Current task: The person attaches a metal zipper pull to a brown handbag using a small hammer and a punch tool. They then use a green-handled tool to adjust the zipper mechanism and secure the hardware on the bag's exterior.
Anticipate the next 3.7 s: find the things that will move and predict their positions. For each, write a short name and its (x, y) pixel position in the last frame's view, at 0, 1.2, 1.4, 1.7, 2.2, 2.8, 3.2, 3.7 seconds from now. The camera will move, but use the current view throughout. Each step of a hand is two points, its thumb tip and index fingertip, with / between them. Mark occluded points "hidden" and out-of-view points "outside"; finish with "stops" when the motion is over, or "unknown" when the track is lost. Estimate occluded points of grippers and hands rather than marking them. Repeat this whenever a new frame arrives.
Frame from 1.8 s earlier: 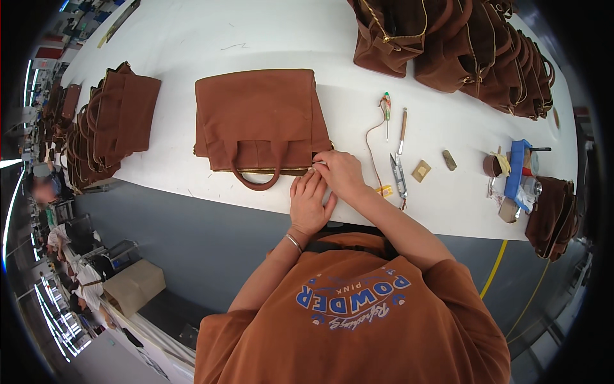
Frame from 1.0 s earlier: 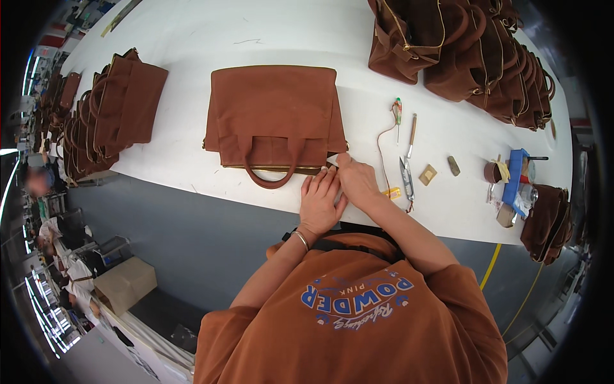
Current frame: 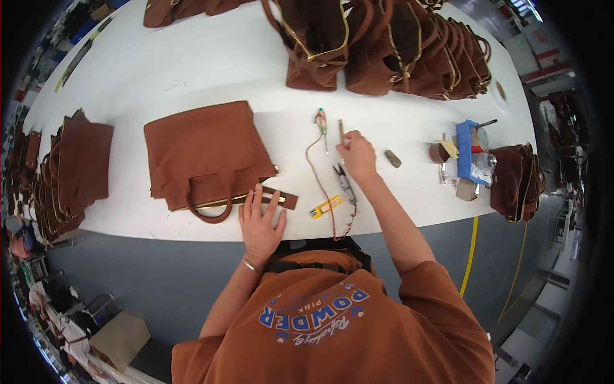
slim wooden-handled metal tool: (342, 136) (503, 163) (496, 140) (333, 149) (281, 179) (277, 183) (275, 184) (270, 185)
left hand: (281, 213)/(275, 195) (286, 219)/(278, 197) (286, 220)/(278, 199) (288, 221)/(275, 198) stops
right hand: (339, 148)/(347, 139) (502, 157)/(504, 160) (488, 134)/(488, 135) (331, 151)/(332, 149) (279, 181)/(282, 178) (278, 188)/(282, 181) stops

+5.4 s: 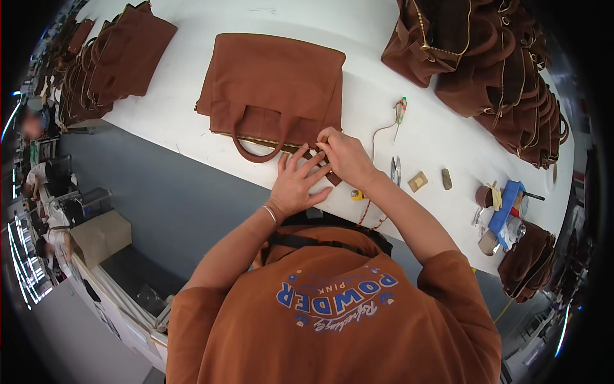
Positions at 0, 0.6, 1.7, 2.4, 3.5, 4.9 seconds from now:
slim wooden-handled metal tool: (321, 146) (322, 139) (319, 137) (526, 240) (415, 167) (322, 141)
right hand: (321, 142)/(323, 139) (320, 140)/(323, 136) (321, 140)/(327, 134) (526, 232)/(524, 233) (415, 168)/(416, 165) (322, 139)/(325, 137)

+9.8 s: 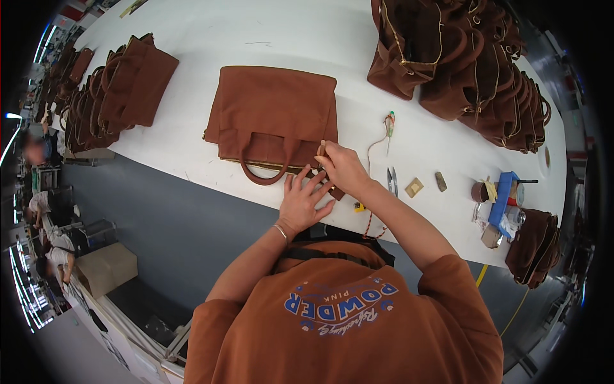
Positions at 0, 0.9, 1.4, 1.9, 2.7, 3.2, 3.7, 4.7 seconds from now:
slim wooden-handled metal tool: (321, 155) (323, 163) (324, 159) (327, 159) (405, 163) stops
left hand: (330, 201)/(330, 184) (330, 201)/(328, 185) (331, 201)/(329, 184) (330, 201)/(330, 184) (315, 186)/(317, 179) (305, 178)/(315, 178) (305, 173)/(312, 179) (304, 177)/(308, 184)
right hand: (319, 157)/(323, 155) (319, 161)/(327, 161) (320, 159)/(328, 160) (325, 159)/(331, 159) (377, 160)/(383, 154) (320, 182)/(321, 179) (314, 183)/(317, 183) (322, 178)/(321, 180)

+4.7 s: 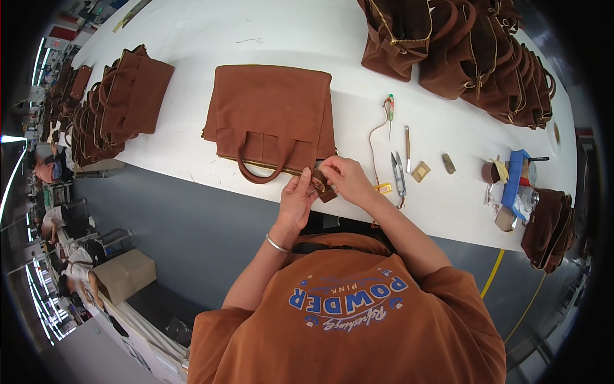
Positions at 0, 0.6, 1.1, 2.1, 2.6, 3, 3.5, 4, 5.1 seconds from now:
left hand: (306, 169)/(310, 176) (313, 175)/(312, 178) (315, 179)/(311, 182) (317, 182)/(316, 177) (319, 182)/(315, 178) (321, 186)/(317, 176) stops
right hand: (324, 169)/(324, 171) (322, 169)/(324, 172) (322, 172)/(325, 172) (322, 171)/(324, 173) (329, 170)/(330, 172) (327, 175)/(330, 176) (324, 171)/(326, 173) (325, 172)/(325, 173) (330, 182)/(333, 184)

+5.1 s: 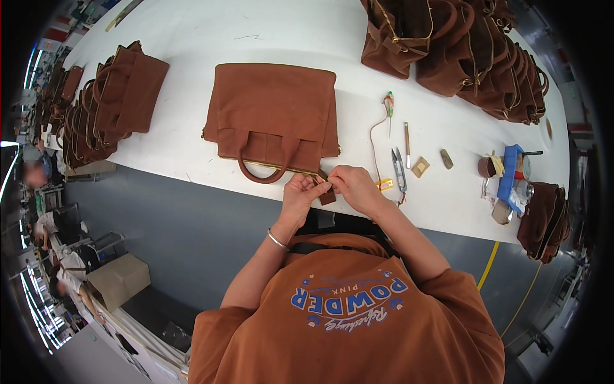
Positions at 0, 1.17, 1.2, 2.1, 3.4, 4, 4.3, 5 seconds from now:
brown handbag with gold zipper: (272, 117) (271, 117) (271, 117) (270, 116) (272, 97) (299, 80) (320, 80) (301, 78)
left hand: (326, 185)/(320, 176) (313, 198)/(314, 184) (310, 197)/(312, 182) (320, 164)/(320, 152) (266, 134)/(267, 134) (340, 119)/(315, 74) (347, 83)/(328, 60) (303, 60)/(307, 79)
right hand: (332, 179)/(335, 181) (389, 208)/(396, 209) (392, 211)/(398, 213) (382, 199)/(389, 204) (319, 154)/(322, 158) (381, 92)/(367, 83) (398, 49)/(381, 44) (341, 46)/(340, 2)

